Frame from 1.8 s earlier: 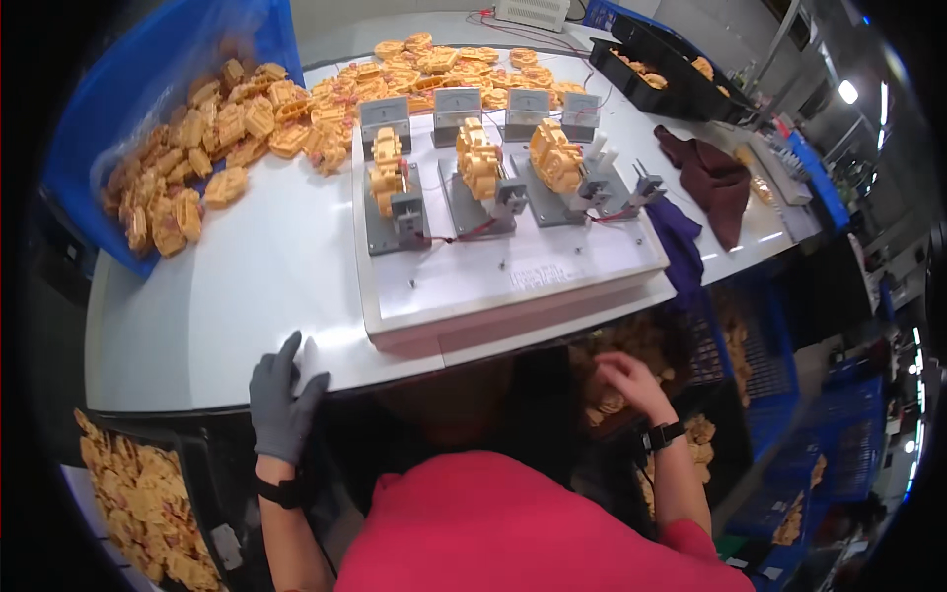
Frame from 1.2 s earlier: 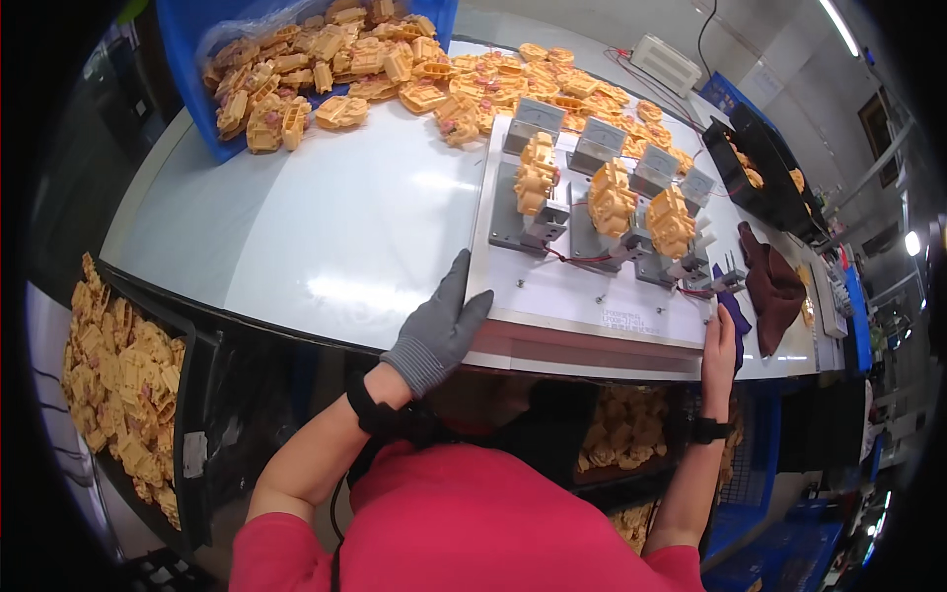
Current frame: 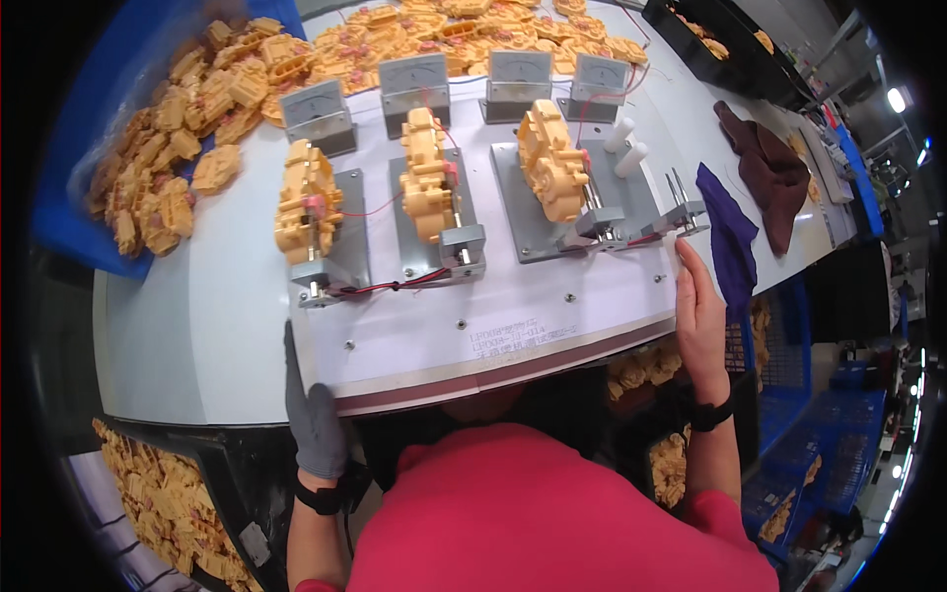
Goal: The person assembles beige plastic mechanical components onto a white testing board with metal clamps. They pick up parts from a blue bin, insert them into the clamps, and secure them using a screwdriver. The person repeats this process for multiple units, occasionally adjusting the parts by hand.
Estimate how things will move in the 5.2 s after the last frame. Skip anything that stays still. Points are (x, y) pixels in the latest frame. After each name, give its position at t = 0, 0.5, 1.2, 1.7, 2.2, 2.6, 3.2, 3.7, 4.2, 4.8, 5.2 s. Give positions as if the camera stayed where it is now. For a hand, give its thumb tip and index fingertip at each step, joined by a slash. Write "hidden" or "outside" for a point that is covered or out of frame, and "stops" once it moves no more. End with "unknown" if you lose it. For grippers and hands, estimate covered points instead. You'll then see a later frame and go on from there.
left hand: (315, 380)/(291, 329) (289, 398)/(299, 358) (306, 384)/(288, 327) (321, 375)/(294, 321) (332, 368)/(296, 328) (350, 340)/(342, 330) (355, 337)/(344, 323) (353, 340)/(345, 331) (342, 343)/(334, 332) (349, 344)/(336, 331) (361, 343)/(351, 333)
right hand: (685, 274)/(681, 245) (648, 292)/(646, 274) (580, 299)/(580, 286) (473, 327)/(469, 307) (482, 325)/(480, 300) (484, 320)/(485, 295) (483, 319)/(483, 302) (478, 324)/(479, 309) (471, 326)/(474, 316) (475, 321)/(474, 312) (481, 322)/(482, 312)

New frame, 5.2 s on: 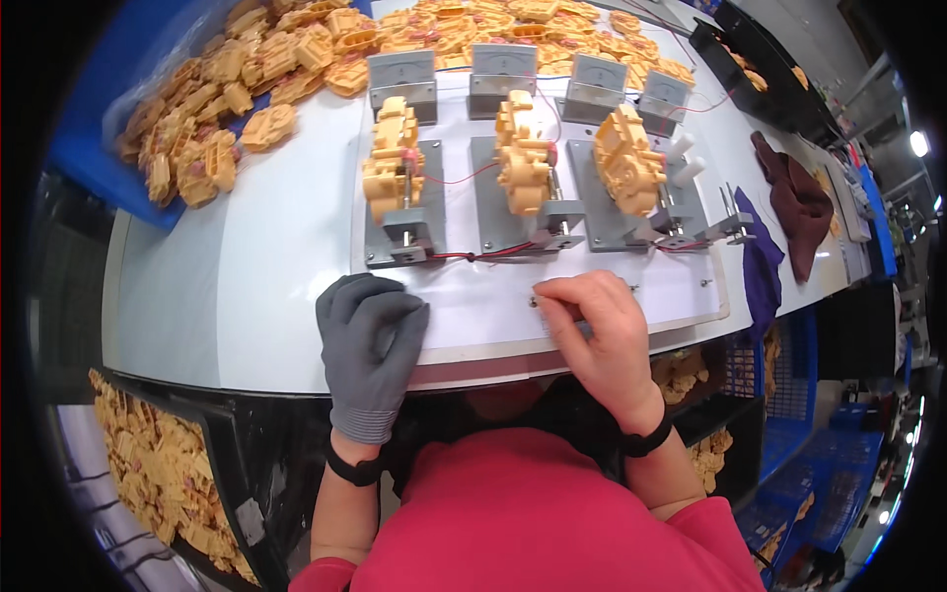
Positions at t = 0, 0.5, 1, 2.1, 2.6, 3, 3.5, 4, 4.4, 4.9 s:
beige plastic gearbox: (392, 158) (392, 158) (392, 158) (335, 16) (134, 466) hidden hidden hidden hidden hidden
left hand: (416, 316)/(408, 304) (417, 319)/(408, 307) (421, 318)/(407, 289) (385, 66)/(321, 22) (119, 426)/(102, 426) (369, 298)/(343, 238) (373, 297)/(356, 240) (348, 296)/(328, 254) (350, 295)/(331, 252) unknown
right hand: (545, 306)/(550, 294) (546, 304)/(549, 294) (490, 346)/(494, 291) (436, 289)/(429, 225) (424, 334)/(424, 237) (535, 301)/(540, 294) (530, 304)/(539, 298) (520, 309)/(529, 296) (519, 312)/(529, 300) (517, 310)/(532, 304)

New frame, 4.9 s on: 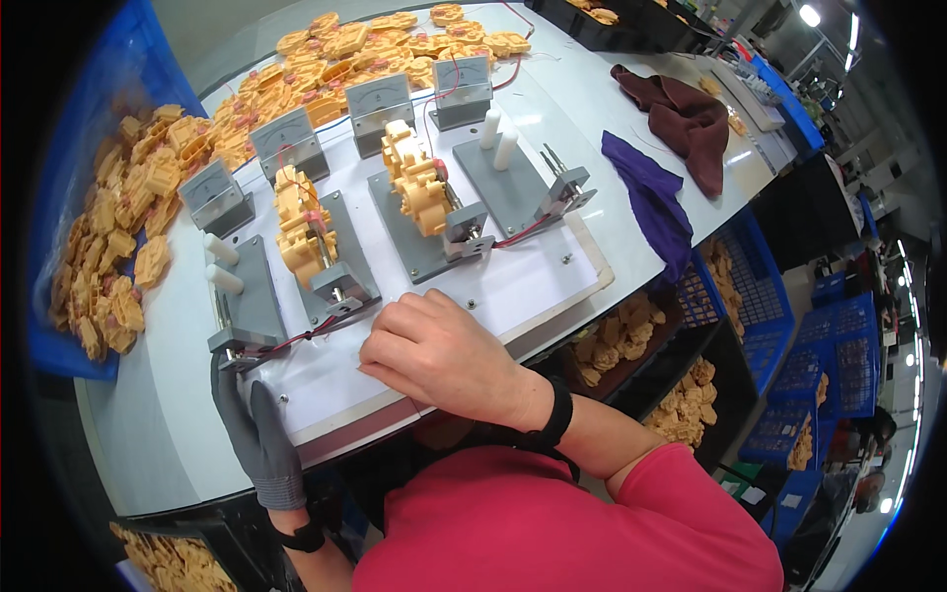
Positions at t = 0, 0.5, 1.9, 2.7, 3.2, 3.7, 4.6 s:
right hand: (373, 365)/(379, 357) (379, 368)/(380, 353) (390, 354)/(392, 344) (403, 348)/(404, 337) (419, 330)/(418, 322) (415, 326)/(418, 321) (370, 349)/(367, 268)

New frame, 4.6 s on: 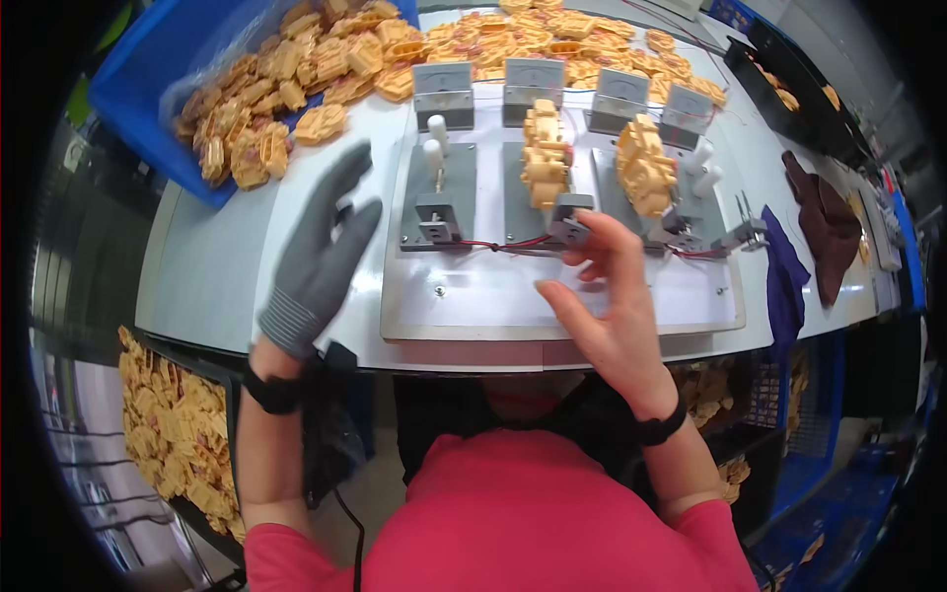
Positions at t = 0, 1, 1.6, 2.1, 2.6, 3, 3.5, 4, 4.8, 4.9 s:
beige plastic gearbox: (545, 155) (546, 157) (572, 108) (672, 418) hidden hidden hidden hidden hidden hidden
left hand: (384, 211)/(371, 155) (492, 175)/(549, 167) (477, 173)/(551, 149) (562, 402)/(629, 318) (327, 307)/(312, 260) (382, 298)/(369, 259) (373, 319)/(363, 277) (373, 317)/(363, 277) (410, 312)/(397, 269) (410, 312)/(396, 268)
right hand: (553, 287)/(590, 219) (525, 283)/(545, 248) (527, 280)/(560, 238) (654, 441)/(670, 415) (742, 440)/(740, 437) (675, 327)/(679, 306) (646, 302)/(652, 292) (644, 304)/(651, 291) (663, 299)/(666, 289) (664, 299)/(667, 289)

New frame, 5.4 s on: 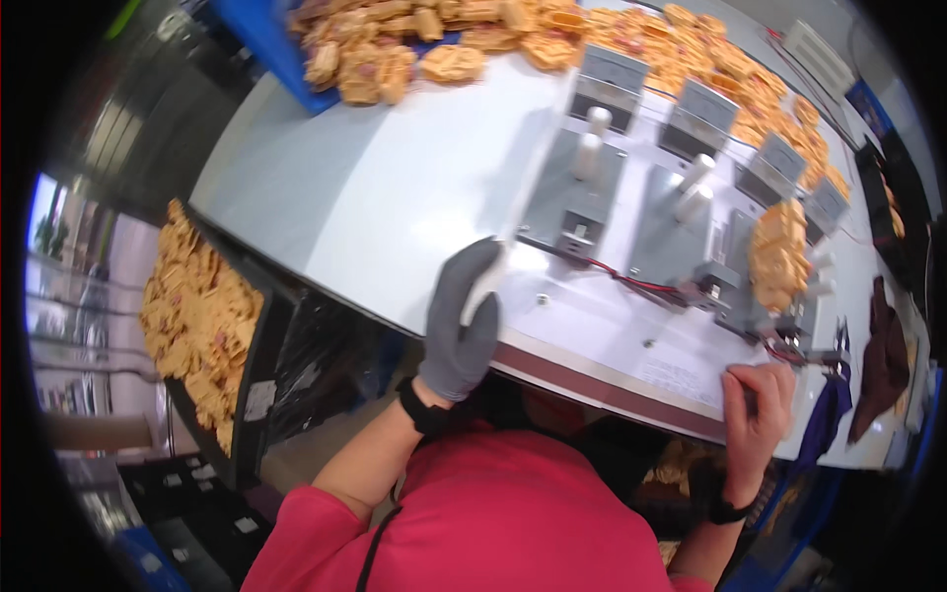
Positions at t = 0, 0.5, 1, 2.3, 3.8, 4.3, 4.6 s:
left hand: (490, 298)/(488, 251) (462, 291)/(463, 242) (458, 289)/(460, 240) (437, 271)/(439, 225) (460, 233)/(468, 191) (479, 240)/(482, 192) (481, 240)/(483, 194)
right hand: (726, 379)/(736, 376) (717, 375)/(729, 374) (718, 377)/(729, 373) (715, 366)/(728, 366) (753, 341)/(760, 328) (755, 330)/(763, 320) (756, 332)/(764, 320)

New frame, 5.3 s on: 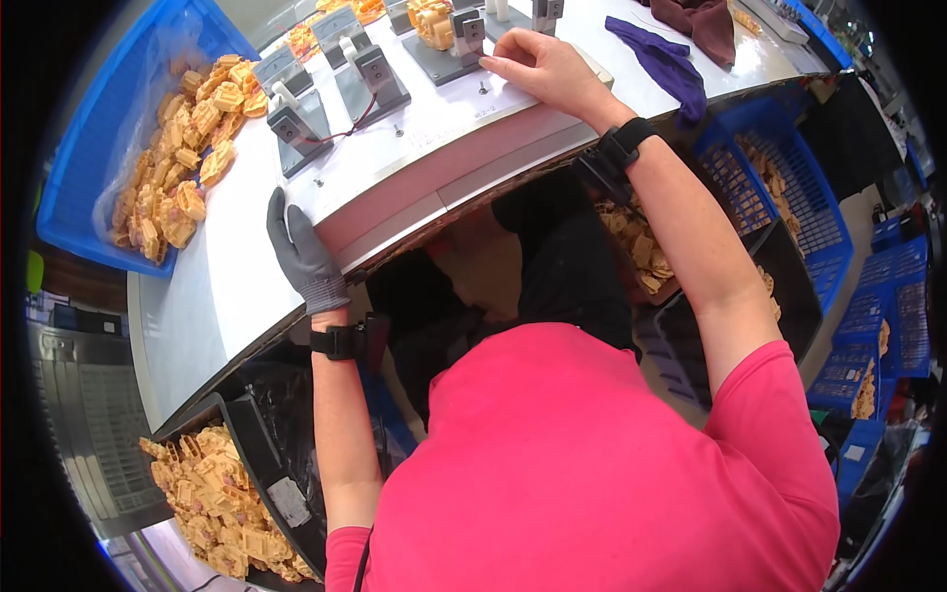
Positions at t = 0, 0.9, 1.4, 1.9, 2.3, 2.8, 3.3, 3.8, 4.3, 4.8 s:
left hand: (290, 209)/(279, 193) (291, 213)/(280, 194) (293, 211)/(282, 195) (301, 227)/(286, 209) (309, 245)/(284, 233) (310, 253)/(288, 237) (282, 262)/(270, 249) (290, 266)/(274, 256) (319, 229)/(292, 210) (317, 235)/(292, 215)
right hand: (485, 66)/(498, 62) (490, 67)/(499, 65) (489, 70)/(501, 67) (501, 66)/(510, 64) (563, 73)/(553, 41) (564, 111)/(551, 72) (509, 115)/(493, 94) (507, 116)/(496, 100) (540, 106)/(527, 95) (535, 100)/(525, 91)

